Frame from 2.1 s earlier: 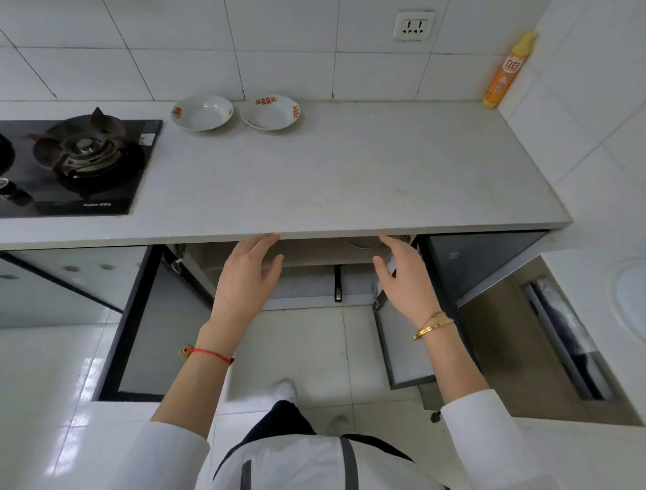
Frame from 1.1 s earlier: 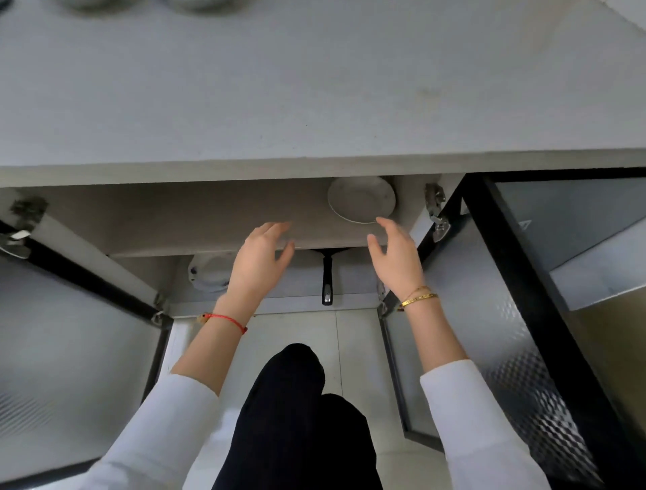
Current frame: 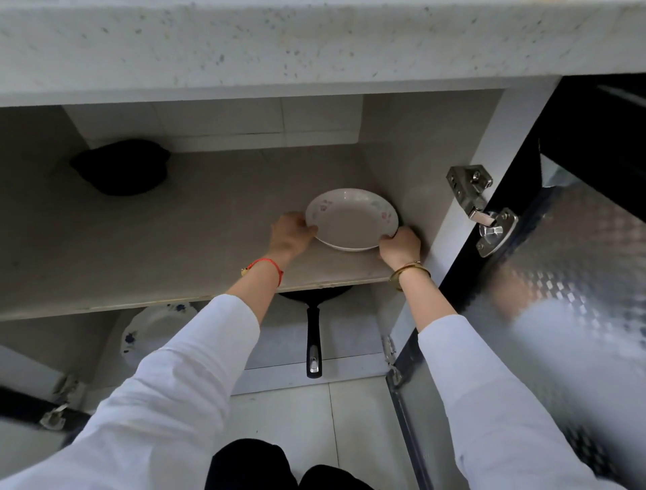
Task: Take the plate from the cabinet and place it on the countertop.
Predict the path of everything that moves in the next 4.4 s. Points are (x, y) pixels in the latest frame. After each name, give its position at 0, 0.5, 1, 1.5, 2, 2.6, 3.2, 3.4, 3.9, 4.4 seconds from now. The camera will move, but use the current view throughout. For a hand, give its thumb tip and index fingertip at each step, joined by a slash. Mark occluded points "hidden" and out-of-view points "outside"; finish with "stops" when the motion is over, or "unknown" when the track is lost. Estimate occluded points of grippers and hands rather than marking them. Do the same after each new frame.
white plate with pink flowers: (351, 219) (341, 228) (283, 293) (221, 329) (158, 335) hidden hidden hidden outside outside
left hand: (314, 229)/(312, 226) (301, 252)/(298, 235) (233, 322)/(216, 295) (175, 372)/(154, 341) (88, 427)/(65, 378) unknown
right hand: (386, 236)/(389, 238) (381, 250)/(380, 239) (341, 312)/(342, 290) (293, 341)/(289, 315) (266, 373)/(262, 334) unknown

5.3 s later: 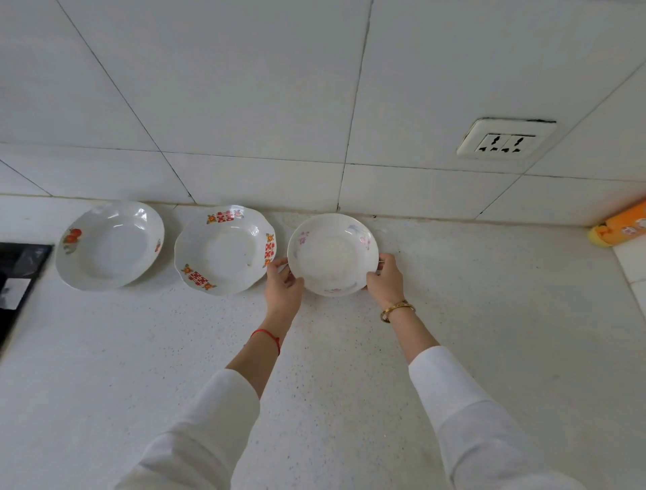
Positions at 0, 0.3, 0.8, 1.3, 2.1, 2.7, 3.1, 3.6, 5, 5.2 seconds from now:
scalloped plate with blue flowers: (219, 393) (219, 393) (219, 393) (219, 393) (219, 393) (219, 393) (219, 393) (219, 393) (209, 422) (201, 442)
left hand: (300, 281)/(287, 262) (298, 278)/(279, 263) (207, 383)/(202, 352) outside outside outside outside (164, 451)/(167, 436) (189, 442)/(189, 432) (178, 466)/(173, 452)
right hand: (372, 277)/(374, 261) (369, 271)/(378, 262) (318, 341)/(326, 304) outside/(215, 477) outside outside outside (230, 433)/(232, 428) (235, 420)/(234, 409) (229, 439)/(226, 428)

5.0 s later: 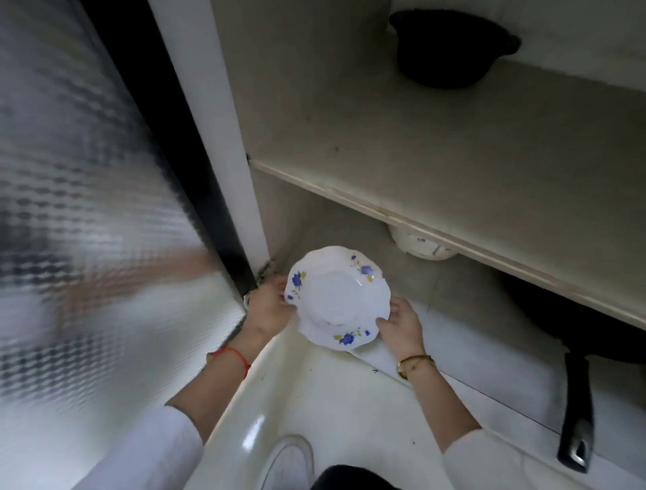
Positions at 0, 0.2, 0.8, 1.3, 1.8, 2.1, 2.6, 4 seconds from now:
scalloped plate with blue flowers: (337, 298) (329, 309) (313, 295) (296, 249) hidden hidden hidden hidden
left hand: (298, 306)/(303, 291) (277, 325)/(277, 293) (234, 323)/(237, 274) (157, 294)/(163, 211) unknown
right hand: (380, 322)/(382, 302) (378, 336)/(379, 311) (386, 330)/(391, 293) (417, 304)/(418, 248) unknown

